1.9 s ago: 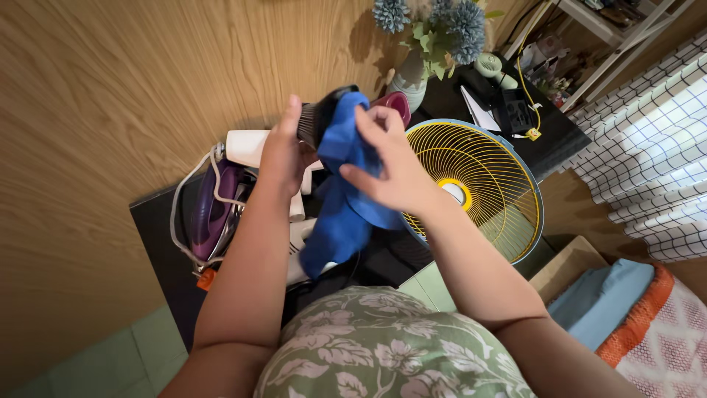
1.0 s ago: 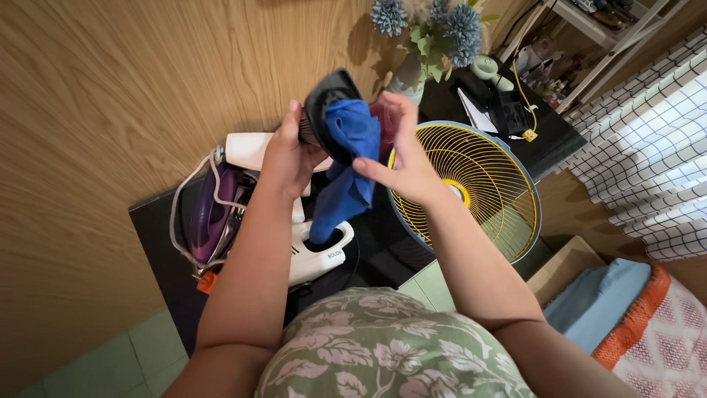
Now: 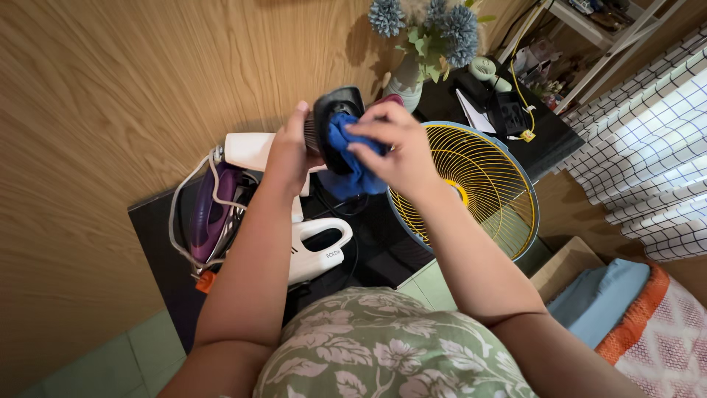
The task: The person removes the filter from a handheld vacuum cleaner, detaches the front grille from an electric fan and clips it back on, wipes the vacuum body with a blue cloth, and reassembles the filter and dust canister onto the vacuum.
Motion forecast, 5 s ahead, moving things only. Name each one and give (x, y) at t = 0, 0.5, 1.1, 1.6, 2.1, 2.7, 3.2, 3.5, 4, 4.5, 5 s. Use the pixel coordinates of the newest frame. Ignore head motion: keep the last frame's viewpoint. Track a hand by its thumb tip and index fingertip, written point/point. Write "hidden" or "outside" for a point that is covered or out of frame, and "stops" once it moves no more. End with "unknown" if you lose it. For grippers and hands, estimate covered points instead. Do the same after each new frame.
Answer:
black pleated cone vacuum filter: (328, 125) (347, 134) (347, 125) (268, 87) (329, 140) (361, 148) (386, 159) (428, 182) (539, 162) (495, 163) (496, 161)
blue cloth: (352, 155) (350, 191) (377, 177) (360, 151) (344, 198) stops
yellow front fan grille with blue rim: (464, 195) (464, 195) (464, 195) (464, 195) (464, 195) (464, 195) (464, 195) (464, 195) (464, 195) (464, 195) (505, 177)
left hand: (299, 103)/(323, 116) (332, 114)/(330, 115) (332, 119)/(326, 98) (231, 99)/(237, 90) (315, 155)/(293, 110) (347, 175)/(316, 122) (369, 177)/(358, 138) (404, 199)/(405, 154) (440, 204)/(439, 181) (414, 204)/(405, 185) (352, 228)/(322, 220)
right hand: (353, 149)/(351, 126) (352, 147)/(355, 137) (374, 134)/(377, 128) (366, 142)/(375, 136) (356, 154)/(352, 161) (388, 163)/(389, 138) (396, 187)/(405, 156) (420, 211)/(439, 172) (524, 166)/(538, 161) (483, 169)/(506, 153) (480, 172)/(478, 172)

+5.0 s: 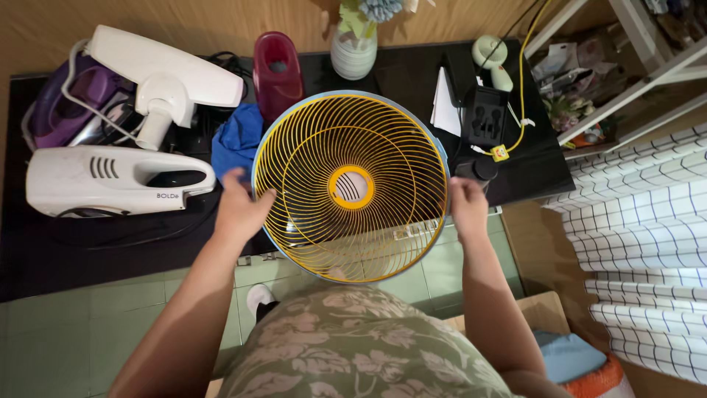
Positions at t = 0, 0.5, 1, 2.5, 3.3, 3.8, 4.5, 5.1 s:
yellow front fan grille with blue rim: (351, 187) (336, 163) outside hidden hidden hidden hidden hidden
left hand: (272, 190)/(246, 171) (250, 202)/(236, 175) outside unknown
right hand: (453, 178)/(454, 177) (466, 179)/(474, 167) (276, 134)/(296, 84) unknown

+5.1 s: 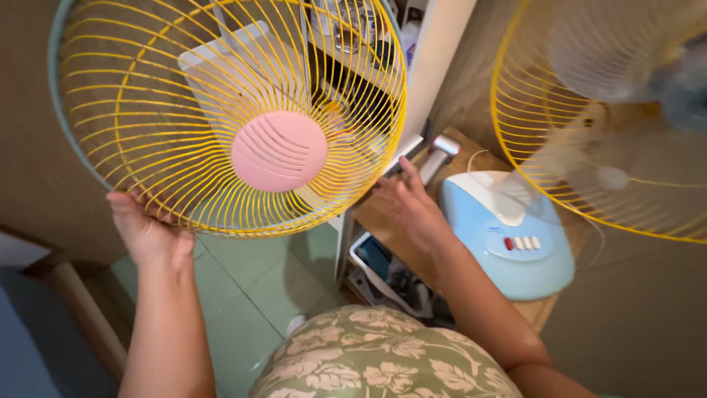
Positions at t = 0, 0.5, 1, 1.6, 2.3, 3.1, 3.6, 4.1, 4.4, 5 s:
yellow front fan grille with blue rim: (254, 122) (288, 92) (365, 99) (442, 187) (481, 224) (636, 163) (489, 150) (316, 84) (316, 82) (355, 113)
black round fan blade cap: (422, 205) (422, 205) (422, 205) (422, 205) (422, 205) (422, 205) (427, 212) (432, 219) (427, 214) (627, 283)
translucent fan blade: (674, 88) (674, 88) (674, 88) outside outside outside stops
left hand: (108, 200)/(145, 180) (160, 123)/(193, 141) (265, 108)/(300, 86) (345, 141)/(376, 113) (399, 149)/(416, 127) (441, 52)/(438, 85) (321, 80)/(345, 106) (210, 111)/(238, 135) (184, 108)/(228, 95) (234, 128)/(241, 122)
right hand: (402, 186)/(401, 162) (384, 196)/(415, 159) (571, 223)/(604, 212) (699, 150)/outside outside outside (703, 332)/outside (422, 230)/(440, 212) (416, 221)/(435, 199) (619, 316)/(666, 284)

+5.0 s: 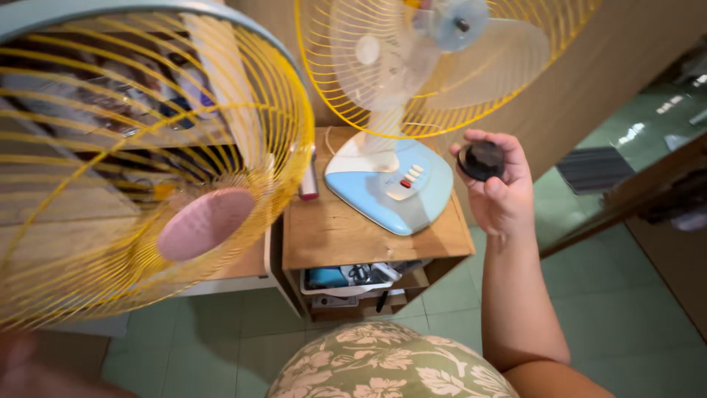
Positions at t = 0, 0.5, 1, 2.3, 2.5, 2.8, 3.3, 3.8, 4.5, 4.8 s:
yellow front fan grille with blue rim: (166, 182) (285, 202) (385, 178) (419, 244) (419, 243) (417, 230) stops
black round fan blade cap: (481, 160) (493, 101) (526, 54) (525, 186) (509, 114) (467, 50) (462, 38) stops
translucent fan blade: (455, 25) (455, 25) (455, 25) (455, 25) (455, 25) (455, 25) (451, 8) stops
left hand: (13, 330)/(18, 312) (191, 234)/(144, 213) (387, 144)/(349, 126) (434, 313)/(420, 297) (430, 322)/(419, 296) (427, 157)/(426, 119) (427, 79)/outside (429, 77)/outside stops
right hand: (488, 181)/(490, 138) (474, 123)/(505, 84) (521, 70)/(529, 40) (529, 202)/(514, 164) (499, 142)/(507, 102) (454, 77)/(481, 32) (455, 67)/(476, 22) (451, 66)/(463, 15) (426, 56)/(479, 38) (444, 66)/(467, 13)

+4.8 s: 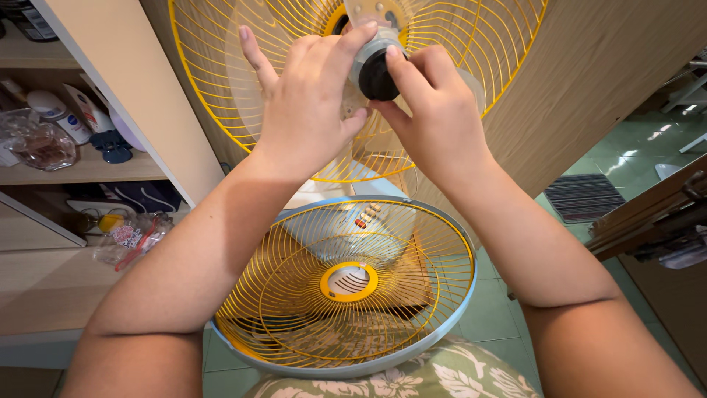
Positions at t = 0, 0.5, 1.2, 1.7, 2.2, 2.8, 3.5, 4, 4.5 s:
left hand: (366, 115)/(371, 29) (364, 97)/(371, 30) (357, 85)/(372, 30) (362, 101)/(370, 29) (346, 81)/(381, 27) (356, 64)/(386, 26) (352, 73)/(381, 48) (328, 74)/(340, 84) (333, 96)/(374, 56)
right hand: (377, 104)/(389, 52) (375, 101)/(374, 53) (381, 102)/(365, 81) (387, 99)/(381, 71) (371, 110)/(367, 85) (374, 129)/(358, 83) (361, 149)/(356, 138) (391, 116)/(392, 67) (366, 145)/(359, 121)

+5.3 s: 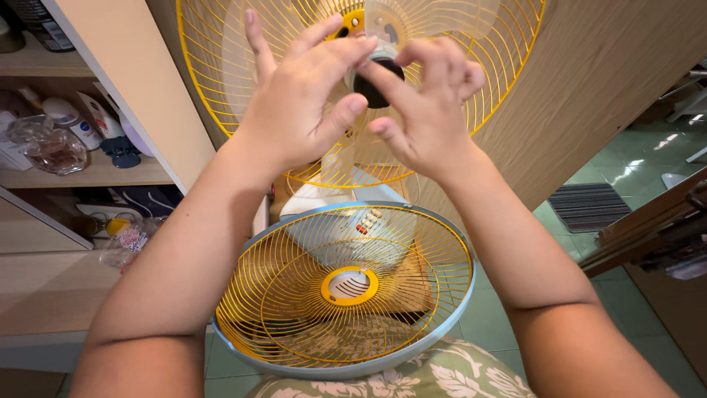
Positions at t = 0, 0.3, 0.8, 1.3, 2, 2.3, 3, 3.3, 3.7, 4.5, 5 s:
left hand: (365, 102)/(368, 46) (367, 105)/(371, 46) (367, 114)/(374, 41) (371, 110)/(373, 14) (371, 116)/(375, 23) (372, 114)/(377, 26) (372, 121)/(376, 30) (373, 118)/(376, 28) (369, 112)/(375, 27) (371, 111)/(376, 26) (375, 112)/(378, 25)
right hand: (363, 125)/(365, 70) (346, 158)/(350, 116) (403, 133)/(406, 83) (364, 132)/(360, 78) (403, 124)/(407, 76) (379, 119)/(377, 61) (394, 126)/(401, 105) (393, 113)/(404, 73) (359, 133)/(359, 103) (362, 120)/(359, 81) (365, 110)/(391, 72)

